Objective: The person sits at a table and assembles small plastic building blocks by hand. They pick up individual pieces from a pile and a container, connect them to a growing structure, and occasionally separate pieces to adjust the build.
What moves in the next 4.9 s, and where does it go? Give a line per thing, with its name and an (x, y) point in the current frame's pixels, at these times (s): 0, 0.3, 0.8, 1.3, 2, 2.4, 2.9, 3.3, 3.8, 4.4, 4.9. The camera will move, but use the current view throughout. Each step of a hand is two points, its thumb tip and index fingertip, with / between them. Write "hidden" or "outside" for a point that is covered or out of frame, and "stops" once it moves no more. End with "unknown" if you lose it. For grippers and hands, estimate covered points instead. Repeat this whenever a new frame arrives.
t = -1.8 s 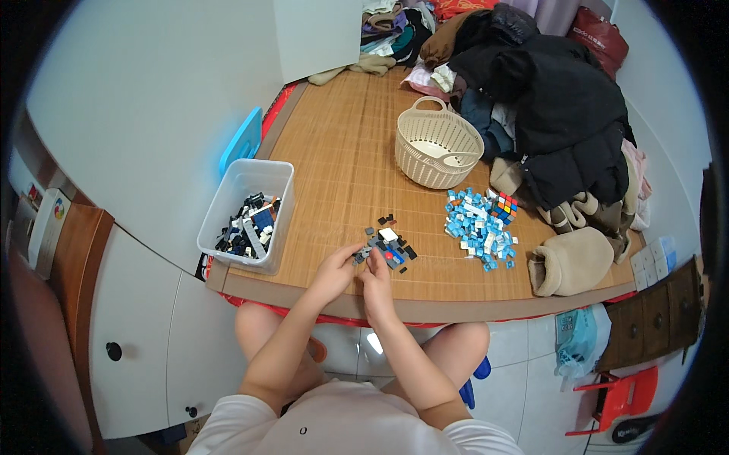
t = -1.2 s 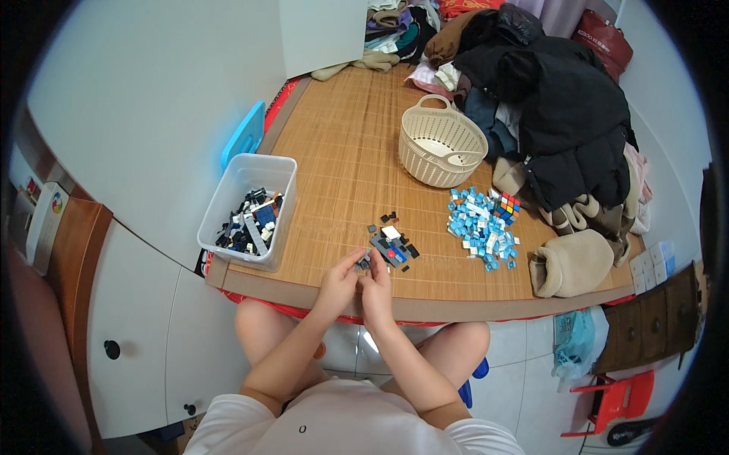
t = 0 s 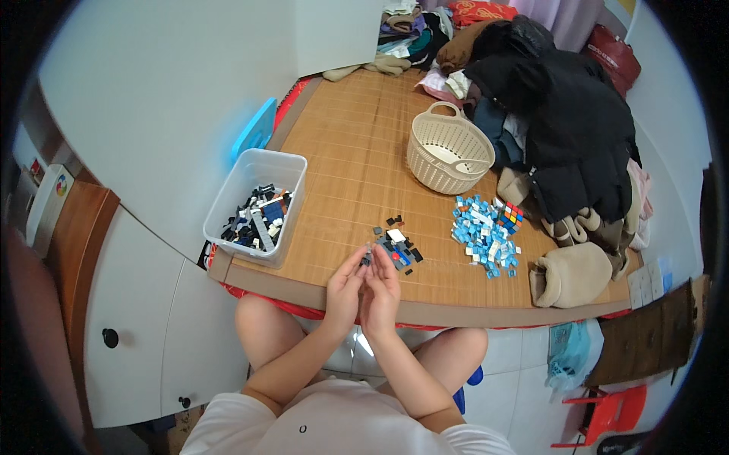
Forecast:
handful of small gray blocks: (367, 258) (340, 255) (257, 228) hidden hidden hidden hidden hidden hidden hidden hidden
handful of small black and gray blocks: hidden hidden (361, 259) (361, 259) (361, 259) (364, 260) (365, 264) (366, 265) (369, 261) (358, 254) (259, 223)
left hand: (363, 271)/(366, 249) (336, 270)/(337, 245) (259, 250)/(253, 220) (268, 256)/(262, 225) (359, 281)/(355, 256) (363, 269)/(362, 251) (358, 266)/(360, 250) (359, 265)/(363, 250) (365, 266)/(370, 248) (354, 263)/(361, 239) (263, 239)/(269, 206)
right hand: (370, 274)/(378, 247) (349, 271)/(352, 242) (267, 243)/(265, 211) (307, 247)/(307, 221) (374, 271)/(378, 247) (368, 271)/(371, 248) (368, 270)/(372, 248) (367, 272)/(370, 250) (373, 272)/(379, 247) (366, 268)/(374, 238) (284, 237)/(285, 201)

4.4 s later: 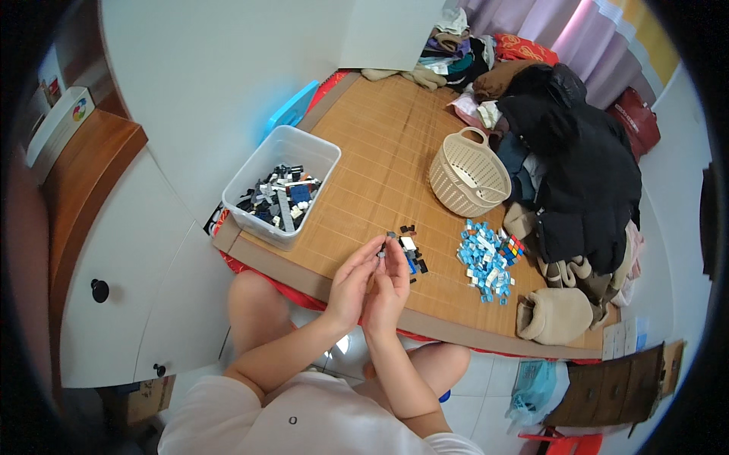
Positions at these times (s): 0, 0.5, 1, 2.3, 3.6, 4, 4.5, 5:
handful of small black and gray blocks: (382, 254) (298, 202) hidden hidden hidden hidden hidden hidden
gray building plate with small blocks: (409, 263) (409, 263) (409, 263) (409, 263) (393, 247) (400, 251) (395, 254) (389, 245)
left hand: (370, 261)/(378, 239) (291, 219)/(300, 187) (243, 202)/(250, 172) (388, 278)/(390, 262) (383, 267)/(383, 252) (390, 268)/(392, 253) (387, 271)/(392, 256) (382, 267)/(387, 249)
right hand: (379, 268)/(391, 241) (310, 221)/(319, 185) (277, 212)/(285, 170) (411, 284)/(423, 265) (388, 284)/(397, 262) (390, 283)/(402, 264) (386, 282)/(396, 260) (384, 276)/(392, 253)

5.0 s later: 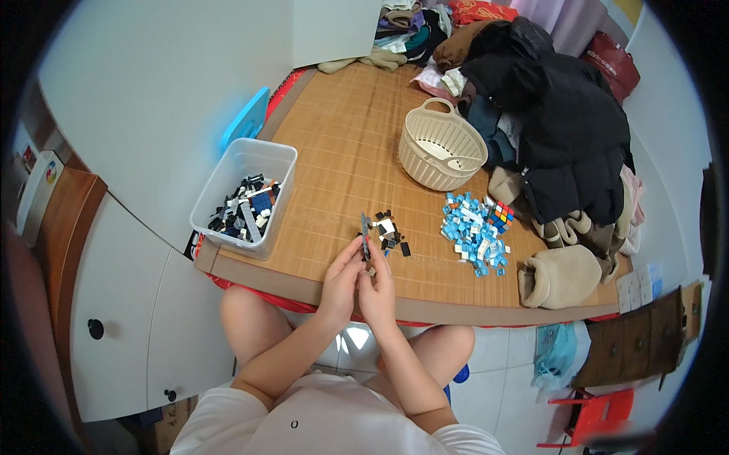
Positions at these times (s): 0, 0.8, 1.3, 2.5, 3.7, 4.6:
gray building plate with small blocks: (364, 235) (255, 193) (237, 203) stops
handful of blue and white blocks: hidden (378, 266) (378, 266) (378, 266) (379, 270) (324, 227)
left hand: (360, 260)/(363, 240) (246, 234)/(249, 204) (223, 232)/(219, 203) (365, 278)/(368, 260) (374, 271)/(379, 257) (308, 243)/(316, 215)
right hand: (365, 268)/(369, 243) (265, 243)/(259, 206) (276, 238)/(269, 204) (378, 288)/(389, 263) (378, 282)/(388, 260) (327, 249)/(337, 216)

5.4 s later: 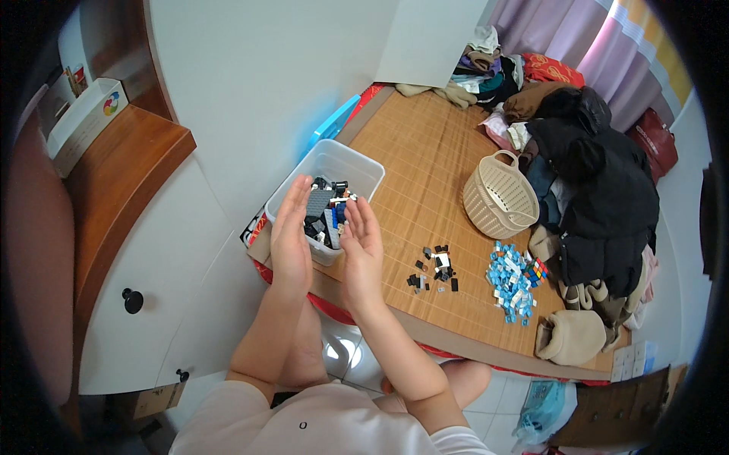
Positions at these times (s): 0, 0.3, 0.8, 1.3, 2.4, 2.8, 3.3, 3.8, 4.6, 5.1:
left hand: (298, 207)/(302, 179) (316, 217)/(323, 187) (396, 271)/(400, 254) (405, 289)/(405, 272) (415, 288)/(415, 275) (420, 288)/(421, 273) (406, 276)/(409, 257) (414, 291)/(421, 274) (420, 292)/(424, 278) (414, 288)/(420, 274)
right hand: (344, 237)/(362, 198) (359, 245)/(375, 209) (420, 295)/(433, 274) (423, 303)/(434, 283) (411, 296)/(423, 279) (414, 293)/(423, 276) (417, 299)/(431, 278) (411, 297)/(430, 277) (417, 299)/(437, 277) (419, 297)/(438, 275)

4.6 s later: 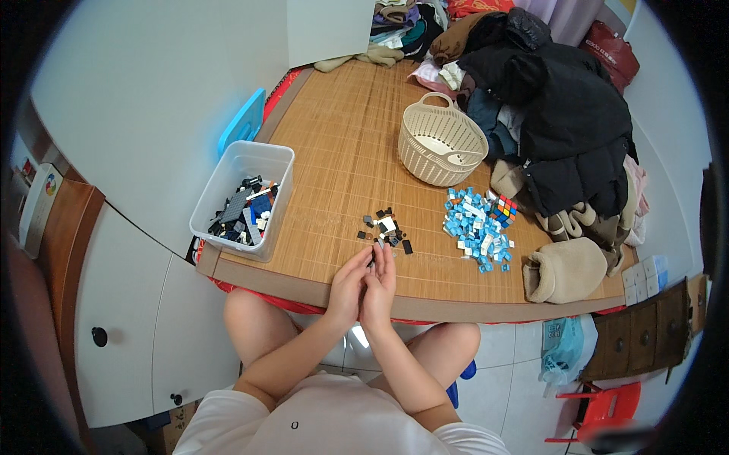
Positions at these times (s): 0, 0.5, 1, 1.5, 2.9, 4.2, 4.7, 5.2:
handful of small black blocks: (372, 262) (367, 256) (313, 235) (232, 211) hidden hidden hidden hidden
handful of small black blocks: hidden hidden hidden (371, 242) (371, 242) (381, 257) (381, 260) (376, 261)
left hand: (366, 264)/(371, 249) (356, 262)/(363, 245) (298, 251)/(306, 224) (219, 233)/(224, 204) (353, 246)/(359, 225) (376, 261)/(380, 240) (376, 256)/(380, 239) (368, 258)/(371, 242)
right hand: (368, 273)/(386, 244) (366, 271)/(384, 242) (316, 255)/(333, 215) (239, 234)/(244, 191) (386, 271)/(397, 248) (377, 268)/(387, 243) (376, 268)/(389, 243) (374, 277)/(398, 249)

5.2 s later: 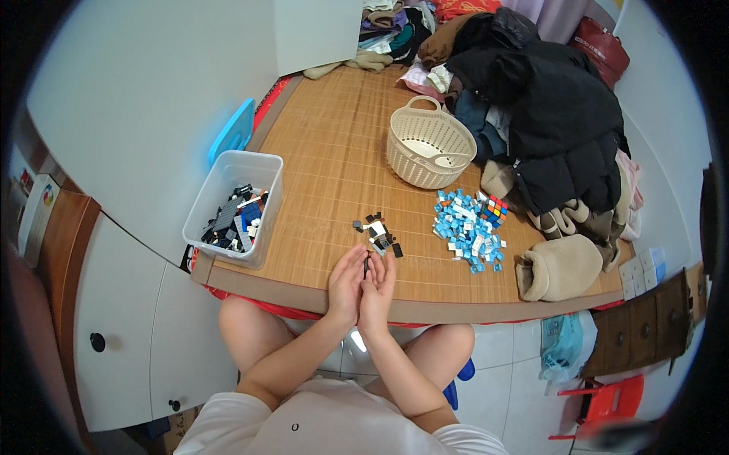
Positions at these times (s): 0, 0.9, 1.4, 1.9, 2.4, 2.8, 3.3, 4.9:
handful of small black blocks: (367, 265) (275, 233) (219, 221) hidden hidden hidden hidden hidden
left hand: (358, 263)/(361, 247) (262, 241)/(263, 212) (203, 226)/(202, 202) (209, 230)/(206, 204) (321, 251)/(323, 225) (359, 259)/(359, 240) (371, 261)/(372, 241) (370, 260)/(371, 244)
right hand: (365, 281)/(388, 253) (282, 254)/(296, 211) (230, 239)/(234, 193) (245, 239)/(254, 197) (357, 259)/(370, 230) (383, 271)/(391, 249) (377, 269)/(382, 245) (370, 270)/(376, 248)

